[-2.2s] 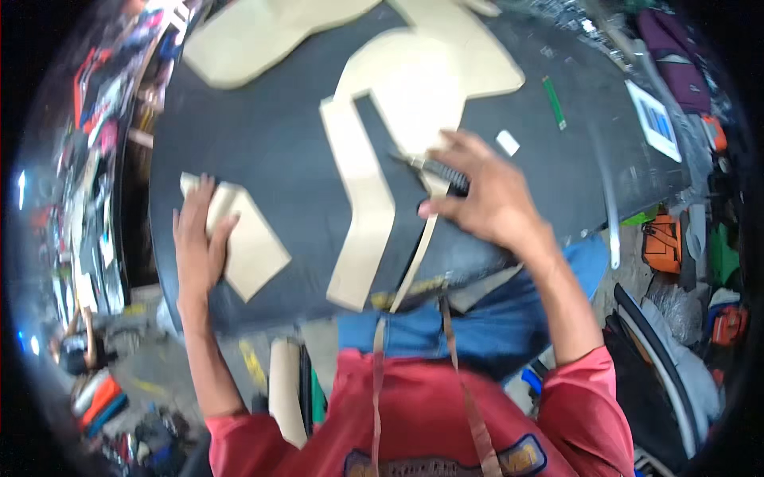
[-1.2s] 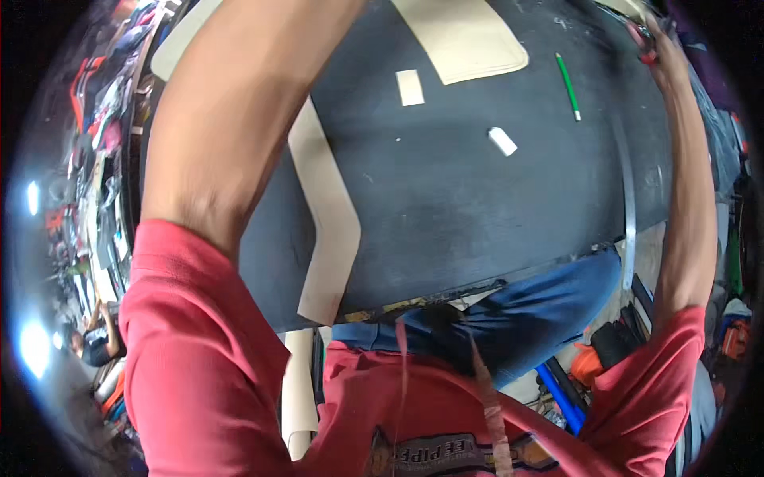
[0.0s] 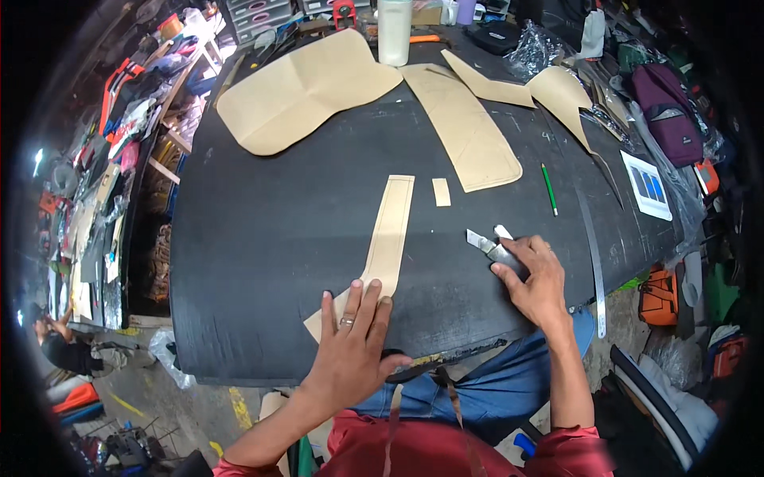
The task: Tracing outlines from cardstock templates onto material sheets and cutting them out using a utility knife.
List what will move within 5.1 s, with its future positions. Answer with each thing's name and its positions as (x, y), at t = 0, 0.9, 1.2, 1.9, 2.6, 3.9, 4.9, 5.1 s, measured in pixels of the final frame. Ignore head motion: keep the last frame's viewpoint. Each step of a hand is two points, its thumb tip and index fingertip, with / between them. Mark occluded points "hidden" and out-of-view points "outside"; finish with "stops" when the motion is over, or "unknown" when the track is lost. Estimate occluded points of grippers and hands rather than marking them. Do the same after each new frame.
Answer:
bent cardstock strip template: (378, 277) (389, 280) (395, 277) (395, 272) (400, 278) (405, 280) (486, 284) (487, 275)
utility knife: (501, 255) (502, 248) (536, 232) stops
green pencil: (549, 188) (549, 188) (521, 222) (453, 278) (417, 299) (450, 303) (502, 331) (503, 333)
left hand: (404, 356)/(386, 301) (421, 369)/(392, 312) (426, 370)/(396, 310) (341, 324)/(341, 300) (348, 353)/(349, 321) (348, 338)/(337, 309) (451, 272)/(444, 229) (453, 251)/(458, 228)
right hand: (500, 268)/(508, 242) (514, 237)/(521, 224) (511, 229)/(521, 217) (462, 286)/(449, 253) (409, 306)/(411, 292) (433, 299)/(433, 290) (451, 343)/(480, 321) (451, 342)/(482, 321)

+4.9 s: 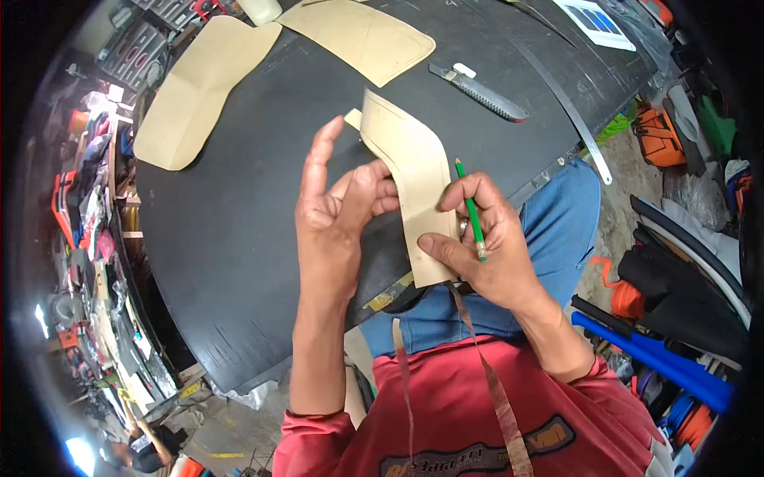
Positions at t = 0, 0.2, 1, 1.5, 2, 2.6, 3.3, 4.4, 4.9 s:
bent cardstock strip template: (418, 163) (410, 153) (385, 125) (388, 163) (357, 171) (307, 196) (324, 197) (314, 206) (314, 206)
green pencil: (470, 209) (470, 211) (477, 205) (500, 158) (504, 28) (417, 186) (595, 153) (520, 299) (500, 306)
long steel ruler: (568, 105) (568, 105) (568, 105) (568, 105) (568, 105) (568, 105) (559, 98) (358, 200) (342, 205)
left hand: (370, 168)/(355, 131) (361, 146)/(364, 122) (332, 118)/(320, 95) (312, 162)/(277, 122) (330, 111)/(321, 109) (265, 167)/(264, 159) (304, 182)/(278, 163) (270, 196)/(261, 174) (324, 248)/(283, 180)
right hand: (423, 245)/(444, 208) (423, 244)/(445, 207) (426, 235)/(449, 202) (478, 194)/(477, 153) (412, 47)/(442, 11) (388, 216)/(400, 181) (583, 149)/(592, 133) (492, 310)/(497, 287) (474, 317)/(482, 296)

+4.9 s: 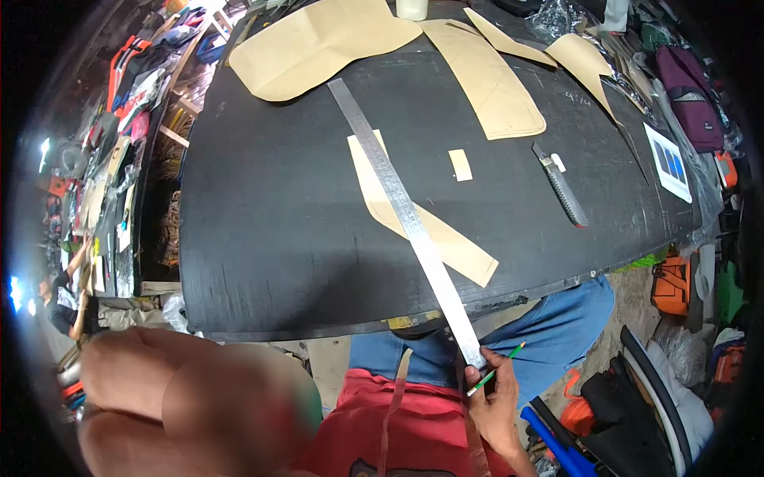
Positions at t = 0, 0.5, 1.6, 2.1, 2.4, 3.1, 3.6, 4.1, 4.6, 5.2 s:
utility knife: (561, 187) (561, 187) (561, 187) (561, 187) (561, 187) (561, 187) (561, 187) (561, 187) (580, 181) (431, 162)
green pencil: (495, 370) (483, 377) (460, 347) (525, 309) (498, 249) (466, 221) (471, 219) (492, 155) stops
long steel ruler: (409, 218) (402, 216) (396, 193) stops
left hand: (474, 262)/(497, 198) outside/(314, 474) (393, 216)/(379, 144) unknown
right hand: (470, 369)/(483, 355) (458, 393)/(470, 361) (427, 364)/(444, 336) (523, 327)/(523, 289) (494, 253)/(498, 243) (454, 230)/(458, 214) (463, 225)/(465, 211) (532, 176)/(551, 185) (582, 191)/(589, 189) (433, 179)/(439, 146)

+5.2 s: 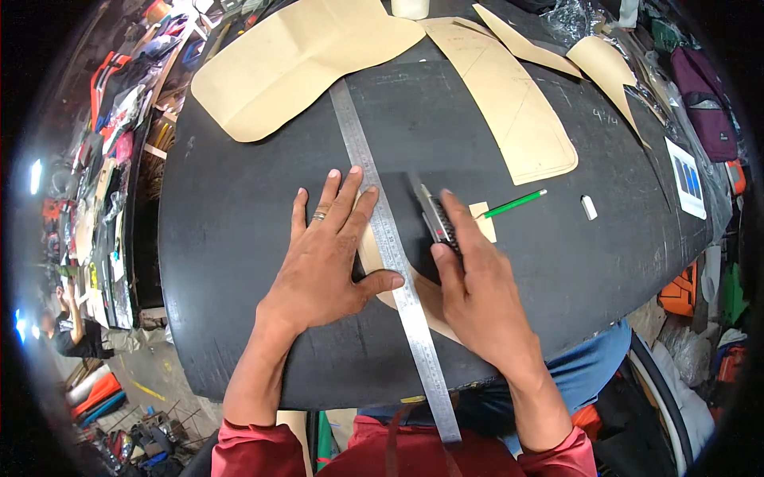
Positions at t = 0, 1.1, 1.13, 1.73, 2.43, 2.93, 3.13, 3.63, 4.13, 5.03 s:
utility knife: (437, 223) (406, 248) (407, 251) (415, 281) (419, 289) (522, 268) (583, 226) (594, 234) stops
green pencil: (512, 204) (512, 204) (512, 204) (512, 204) (512, 204) (512, 204) (512, 204) (512, 204) (538, 188) (454, 301)
long steel ruler: (394, 258) (394, 258) (394, 258) (394, 258) (394, 258) (389, 270) (372, 275) (348, 256) (267, 232) (257, 286)
right hand: (440, 248)/(446, 199) (422, 283)/(421, 234) (424, 287)/(422, 237) (432, 323)/(427, 270) (438, 330)/(432, 274) (522, 296)/(528, 244) (581, 268)/(577, 226) (549, 216)/(539, 186) (561, 214)/(561, 205) (469, 337)/(448, 311)

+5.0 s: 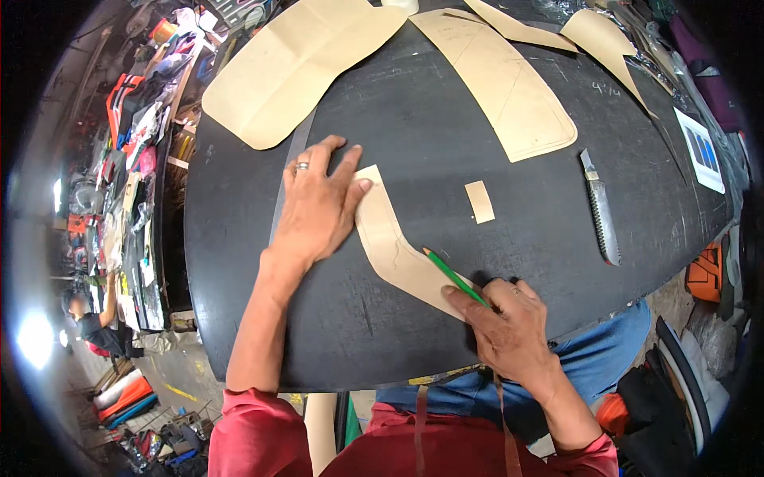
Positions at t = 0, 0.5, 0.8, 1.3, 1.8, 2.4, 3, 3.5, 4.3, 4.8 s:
bent cardstock strip template: (392, 260) (394, 260) (399, 256) (412, 288) (453, 297) (452, 290) stops
green pencil: (460, 283) (480, 249) (522, 238) (553, 314) (503, 313) (457, 345) (451, 356) (449, 352) (470, 340) (462, 341)
left hand: (362, 182)/(356, 152) (357, 245)/(347, 194) (379, 275)/(391, 233) (360, 291)/(388, 264) (422, 334)/(421, 297) (381, 330)/(418, 291) (382, 327)/(417, 297) (380, 325)/(416, 297) (387, 314)/(421, 294) (389, 308)/(425, 287)
right hand: (477, 319)/(452, 291) (470, 304)/(473, 271) (528, 279)/(528, 248) (555, 304)/(575, 298) (479, 303)/(488, 299) (429, 330)/(439, 330) (416, 333)/(431, 338) (418, 328)/(432, 335) (443, 317)/(454, 324) (431, 316)/(445, 326)

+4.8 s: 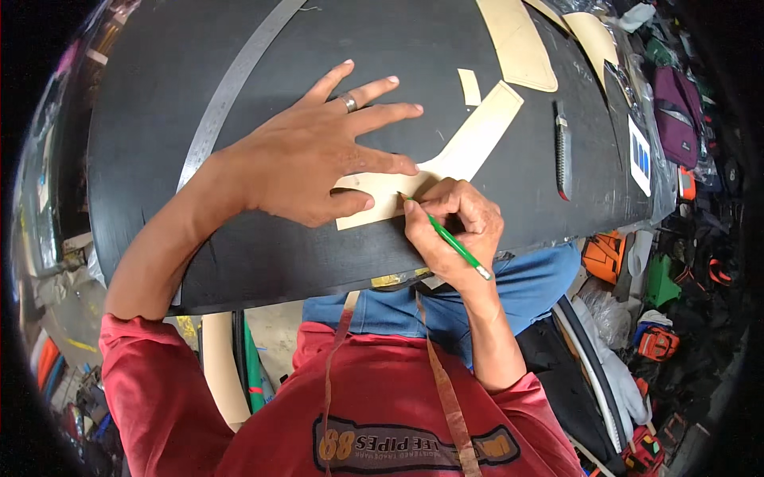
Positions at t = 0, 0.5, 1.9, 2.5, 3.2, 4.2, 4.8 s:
green pencil: (445, 235) (435, 245) (430, 250) (429, 248) (429, 248) (428, 247) (437, 246)
left hand: (356, 193)/(404, 172) (354, 214)/(403, 180) (349, 228)/(392, 180) unknown
right hand: (409, 205)/(427, 217) (403, 215)/(425, 227) (399, 218)/(418, 225) (398, 217)/(417, 224) (399, 217)/(416, 224) (401, 214)/(418, 222) (405, 216)/(420, 223)

